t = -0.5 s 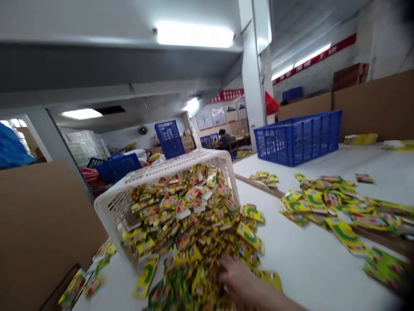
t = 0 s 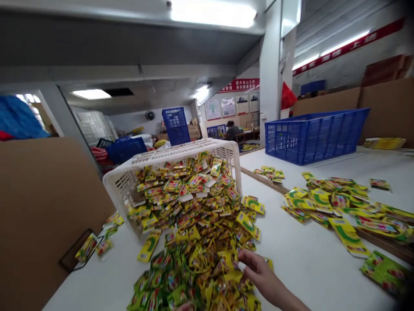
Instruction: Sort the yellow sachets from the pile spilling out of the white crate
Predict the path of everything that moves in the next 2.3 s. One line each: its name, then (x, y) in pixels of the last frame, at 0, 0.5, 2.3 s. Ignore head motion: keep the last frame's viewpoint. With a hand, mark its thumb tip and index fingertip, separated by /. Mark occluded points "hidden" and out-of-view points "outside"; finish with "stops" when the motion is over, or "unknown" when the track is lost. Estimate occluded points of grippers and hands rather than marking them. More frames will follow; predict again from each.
right hand: (239, 268)/(237, 267) outside (268, 283)/(261, 272)

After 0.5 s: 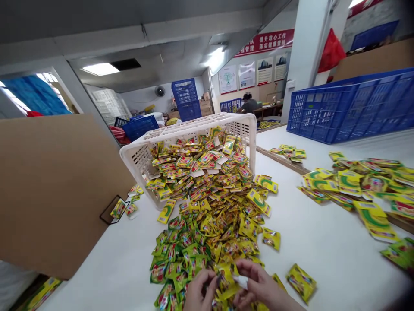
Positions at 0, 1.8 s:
right hand: (235, 277)/(235, 269) (275, 252)/(268, 242)

